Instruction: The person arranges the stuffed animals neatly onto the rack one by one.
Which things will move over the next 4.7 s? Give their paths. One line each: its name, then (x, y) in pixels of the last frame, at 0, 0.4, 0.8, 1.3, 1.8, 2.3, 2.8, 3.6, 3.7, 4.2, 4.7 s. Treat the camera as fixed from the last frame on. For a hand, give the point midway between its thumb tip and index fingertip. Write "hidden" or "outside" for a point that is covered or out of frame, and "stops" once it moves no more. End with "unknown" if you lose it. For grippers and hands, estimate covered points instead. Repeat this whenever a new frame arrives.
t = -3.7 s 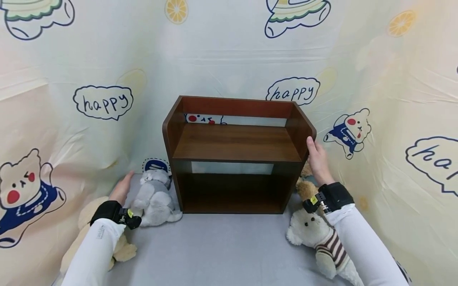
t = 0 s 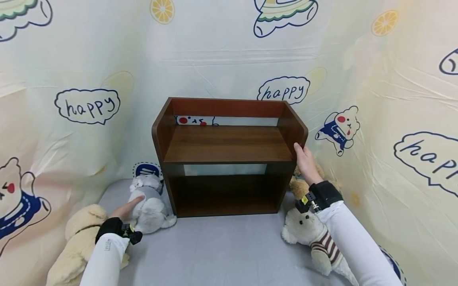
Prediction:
grey and white plush husky: (149, 204) (149, 204) (149, 205) (150, 205) (148, 204) (142, 197) (137, 191) (130, 181) (128, 180) (118, 181) (108, 182)
left hand: (125, 202) (127, 202) (127, 203) (127, 203) (126, 205) (122, 205) (119, 202) (113, 197) (112, 196) (103, 202) (98, 205)

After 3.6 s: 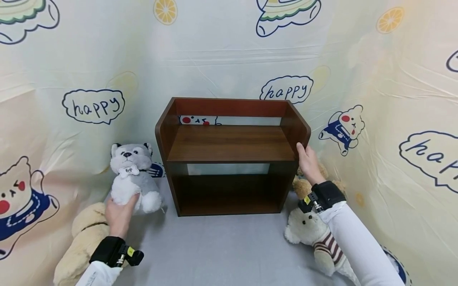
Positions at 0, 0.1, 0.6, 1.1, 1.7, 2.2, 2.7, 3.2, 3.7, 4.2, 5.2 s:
grey and white plush husky: (134, 180) (133, 179) (122, 180) (113, 181) (108, 184) (110, 188) (117, 189) (127, 188) (141, 179) (151, 170) (156, 140)
left hand: (118, 195) (117, 194) (108, 200) (103, 203) (101, 209) (102, 216) (108, 219) (118, 218) (132, 211) (141, 200) (148, 171)

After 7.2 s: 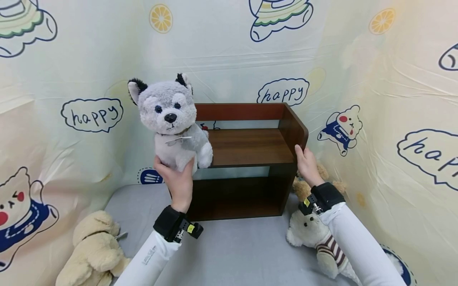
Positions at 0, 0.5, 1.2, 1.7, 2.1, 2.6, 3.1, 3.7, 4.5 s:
grey and white plush husky: (174, 126) (178, 126) (185, 122) (189, 119) (191, 116) stops
left hand: (170, 152) (172, 152) (178, 147) (180, 143) (183, 140) (185, 137) (186, 137) (189, 143) (208, 168)

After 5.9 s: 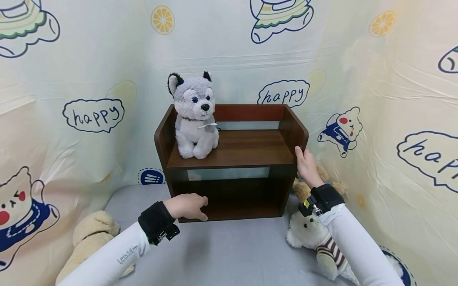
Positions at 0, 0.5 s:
left hand: (200, 215) (185, 219)

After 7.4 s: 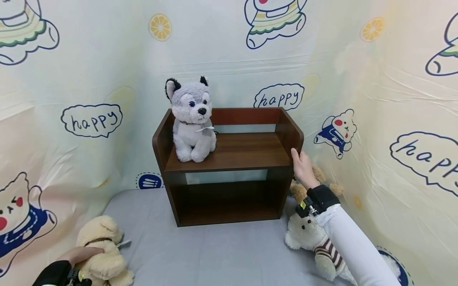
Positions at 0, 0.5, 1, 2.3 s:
cream plush puppy with brown collar: (102, 252) (104, 242) (106, 232) (116, 220)

